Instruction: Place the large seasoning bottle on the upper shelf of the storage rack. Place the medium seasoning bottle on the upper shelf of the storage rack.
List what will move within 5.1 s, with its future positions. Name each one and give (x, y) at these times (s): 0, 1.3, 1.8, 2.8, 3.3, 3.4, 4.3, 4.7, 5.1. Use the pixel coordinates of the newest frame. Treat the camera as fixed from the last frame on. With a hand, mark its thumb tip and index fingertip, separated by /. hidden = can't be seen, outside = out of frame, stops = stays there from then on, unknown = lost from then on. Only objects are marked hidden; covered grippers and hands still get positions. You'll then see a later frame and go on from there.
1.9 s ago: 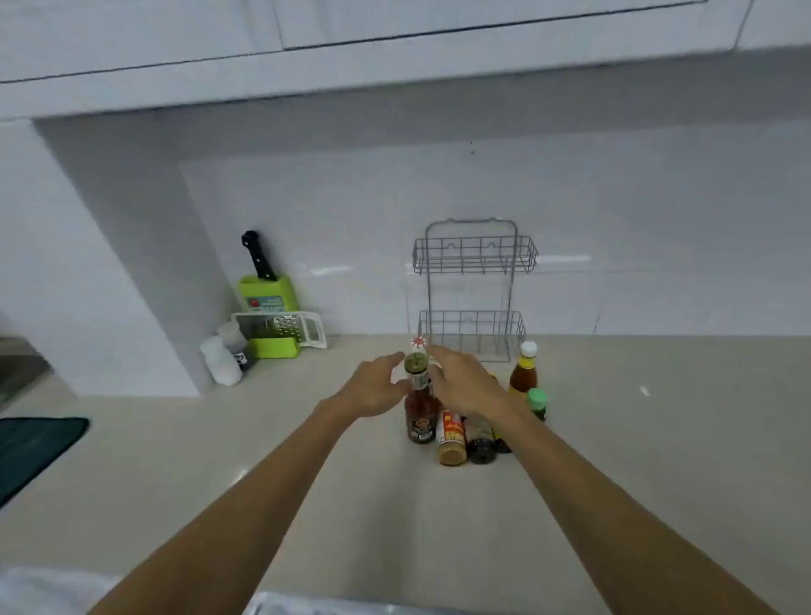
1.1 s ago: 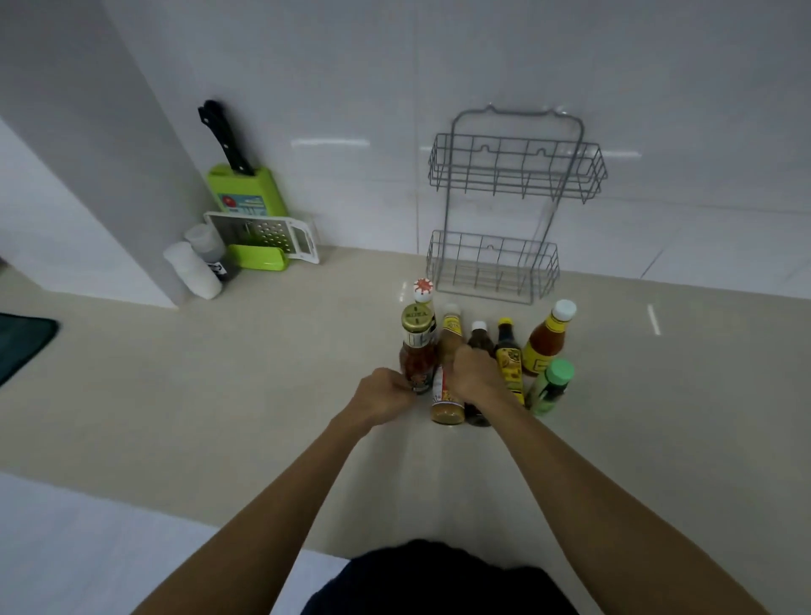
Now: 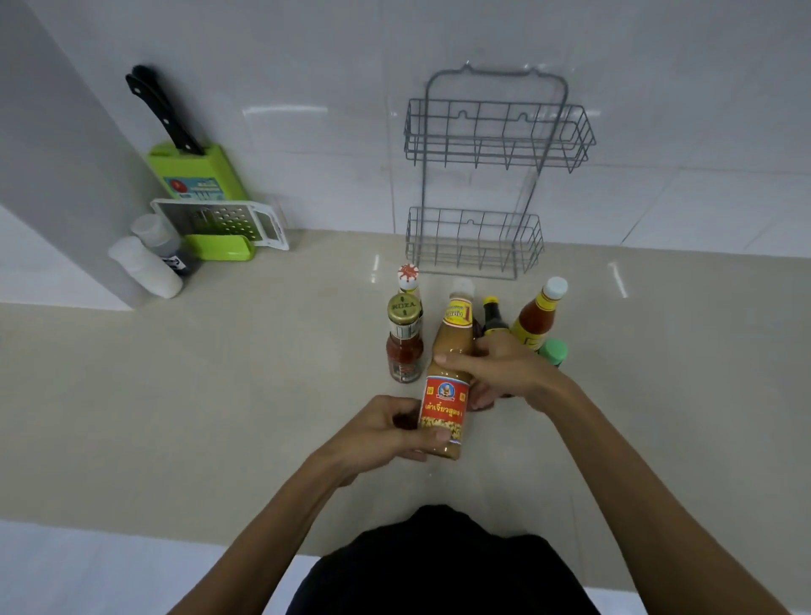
large tan sauce bottle with red label: (449, 378) (430, 44) (430, 55) stops
medium dark bottle with white cap: (476, 355) (476, 355) (476, 355) (476, 355) (466, 361) (465, 364) (515, 168) (482, 90) (502, 43)
left hand: (451, 434)/(448, 417) (438, 112)/(420, 103) (433, 118)/(421, 102) (480, 319)/(495, 292) (471, 400)/(459, 399) (466, 403)/(458, 397) (485, 227)/(501, 188) (474, 136)/(476, 111) (448, 88)/(444, 69)
right hand: (434, 355)/(448, 361) (412, 82)/(430, 60) (416, 92)/(431, 74) (485, 326)/(486, 327) (460, 362)/(479, 373) (451, 364)/(473, 378) (484, 163)/(495, 163) (467, 79)/(493, 76) (477, 60)/(495, 52)

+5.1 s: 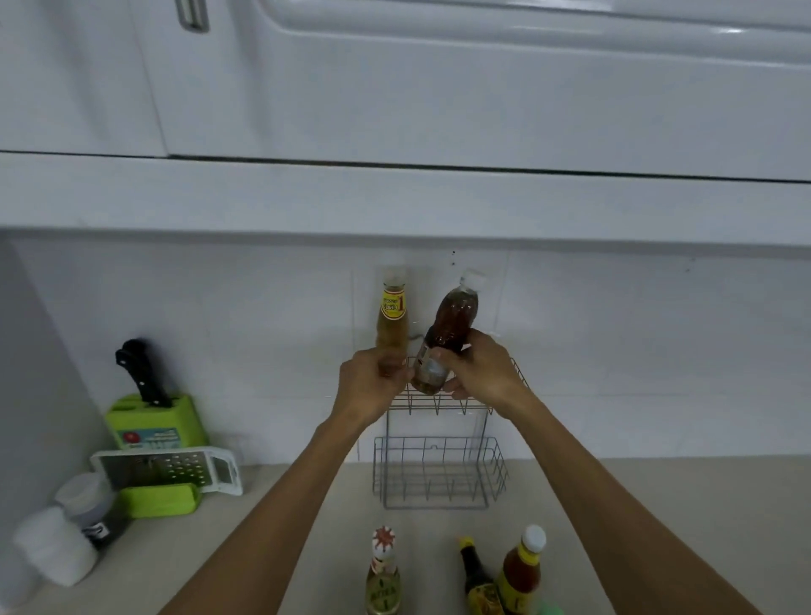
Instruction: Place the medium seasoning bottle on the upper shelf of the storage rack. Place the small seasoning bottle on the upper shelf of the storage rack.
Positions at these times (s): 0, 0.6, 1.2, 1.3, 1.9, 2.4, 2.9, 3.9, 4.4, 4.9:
medium dark bottle with white cap: (447, 332) (423, 344) stops
small dark bottle with yellow cap: (480, 591) (480, 591) (480, 591) (480, 591) outside outside (501, 419) (454, 344) stops
left hand: (412, 370)/(406, 353) (402, 377)/(395, 365) (448, 477)/(442, 440) (454, 520)/(453, 497) outside outside (494, 449)/(487, 421) (412, 375)/(411, 373) stops
right hand: (433, 352)/(444, 340) (416, 357)/(430, 354) (476, 502)/(473, 482) (473, 588)/(470, 572) outside outside (478, 461)/(501, 430) (447, 374)/(458, 350) (447, 375)/(456, 360) (446, 375)/(458, 374)

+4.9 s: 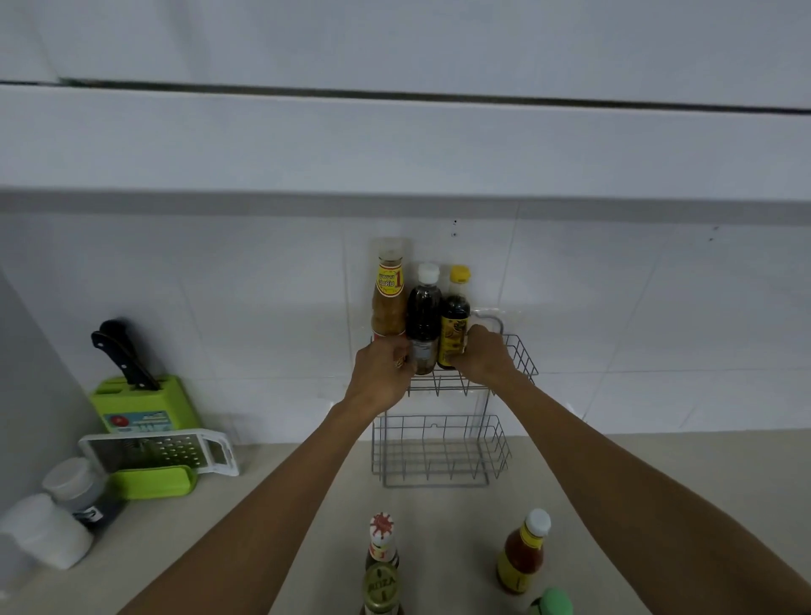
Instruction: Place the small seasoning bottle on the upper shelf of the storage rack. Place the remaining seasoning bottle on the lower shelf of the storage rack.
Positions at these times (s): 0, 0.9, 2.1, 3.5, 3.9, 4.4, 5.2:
red sauce bottle with gold cap: (381, 595) (381, 595) outside (351, 473) (386, 421) (390, 429) (386, 421)
left hand: (414, 360)/(413, 350) (370, 537)/(370, 509) outside (374, 503)/(373, 467) (388, 452)/(388, 427) (388, 437)/(394, 423) (380, 419)/(381, 421)
right hand: (447, 355)/(459, 355) (413, 532)/(417, 498) (420, 556)/(441, 565) (323, 426)/(365, 430) (366, 416)/(401, 400) (387, 430)/(400, 406) (390, 400)/(399, 404)

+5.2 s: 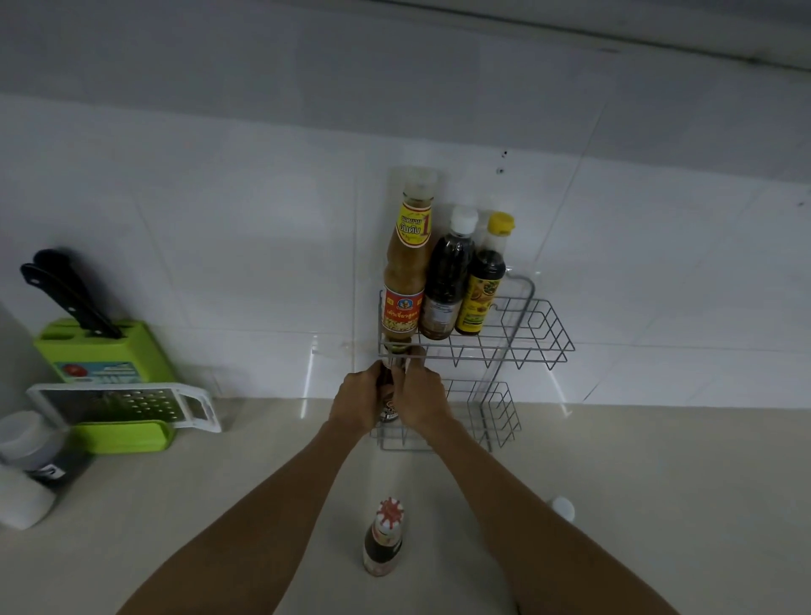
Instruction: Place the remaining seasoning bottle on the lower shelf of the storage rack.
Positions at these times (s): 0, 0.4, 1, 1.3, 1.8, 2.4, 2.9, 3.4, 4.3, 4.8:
dark sauce bottle with red-and-white cap: (384, 539) (384, 539) (381, 546) (395, 553) outside outside outside (427, 567) (438, 428) (429, 400)
left hand: (383, 382)/(383, 384) (386, 378)/(373, 360) (411, 580)/(402, 533) (428, 548)/(407, 541) outside outside (492, 613)/(481, 597) (473, 549)/(466, 507) (414, 444)/(405, 411) (391, 427)/(391, 398)
right hand: (397, 363)/(405, 367) (412, 369)/(417, 359) (376, 540)/(369, 505) (404, 502)/(424, 499) (477, 509)/(544, 553) (521, 492)/(561, 533) (497, 446)/(526, 490) (451, 427)/(493, 484) (420, 436)/(430, 421) (416, 405)/(424, 402)

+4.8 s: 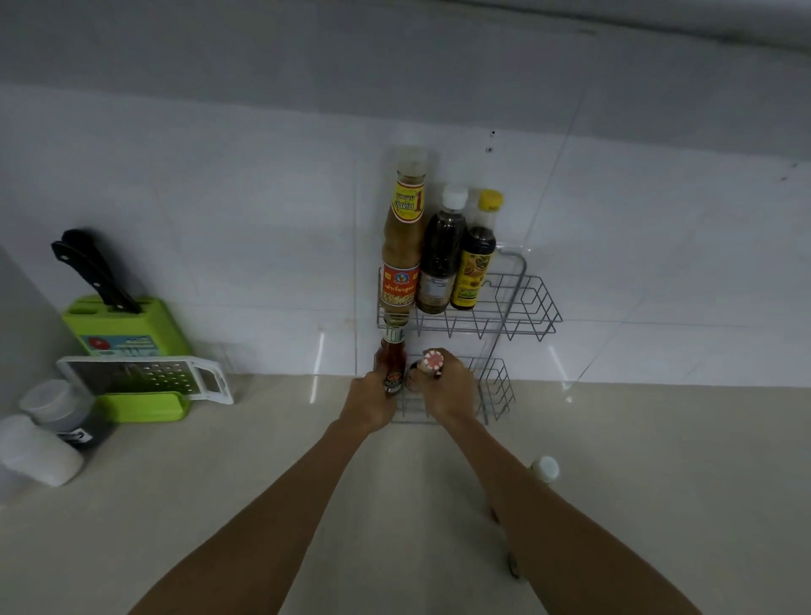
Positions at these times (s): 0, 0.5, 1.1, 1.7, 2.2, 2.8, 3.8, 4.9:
orange chili sauce bottle with yellow label: (536, 479) (536, 479) (536, 479) (485, 488) (481, 541) (490, 513) (511, 485) (526, 461)
left hand: (391, 396)/(391, 370) (389, 394)/(387, 363) (449, 462)/(438, 463) (514, 524)/(482, 476) (526, 549)/(518, 524) (538, 518)/(522, 496) (540, 498)/(521, 446) (535, 466)/(529, 404)
right hand: (414, 375)/(422, 372) (415, 355)/(429, 338) (489, 425)/(496, 416) (501, 462)/(521, 462) (513, 424)/(559, 457) (537, 410)/(585, 449) (529, 386)/(560, 421) (562, 351)/(517, 367)

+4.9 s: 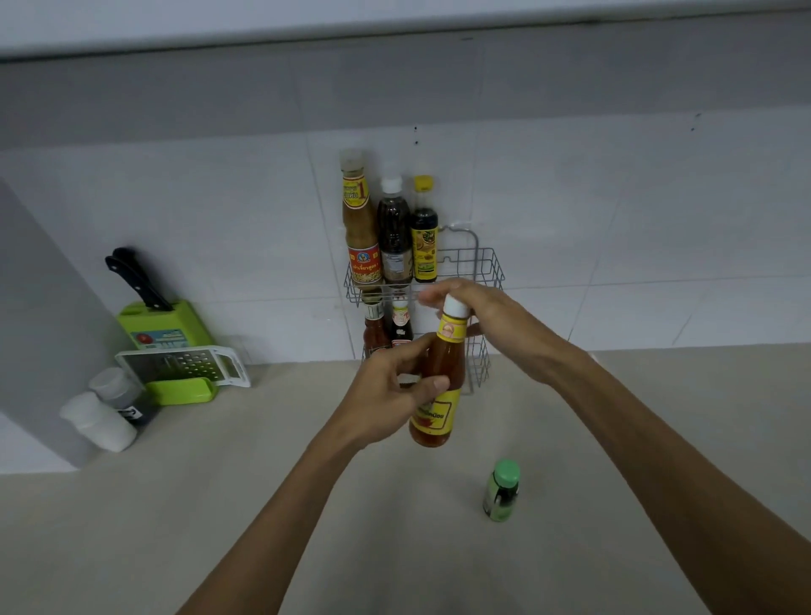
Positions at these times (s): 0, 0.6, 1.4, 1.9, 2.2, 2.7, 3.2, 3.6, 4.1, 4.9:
orange chili sauce bottle with yellow label: (440, 375) (453, 359) (431, 339) (427, 339) stops
small bottle with green cap: (501, 491) (501, 491) (501, 491) (501, 491) (501, 491) (501, 491) (495, 492) (464, 456) (446, 478) (449, 404)
left hand: (445, 377)/(443, 332) (461, 359)/(439, 316) (440, 365)/(432, 342) (407, 363)/(409, 353) (407, 361)/(410, 351) (418, 373)/(416, 358) (475, 504)/(467, 460) (489, 492)/(484, 477) (482, 518)/(466, 505) (463, 433)/(456, 396)
right hand: (452, 280)/(418, 297) (449, 264)/(447, 262) (424, 350)/(429, 325) (424, 346)/(427, 329) (420, 336)/(426, 323) (436, 354)/(447, 340) (489, 485)/(499, 470) (453, 417)/(489, 418) (463, 413)/(489, 448) (436, 375)/(465, 377)

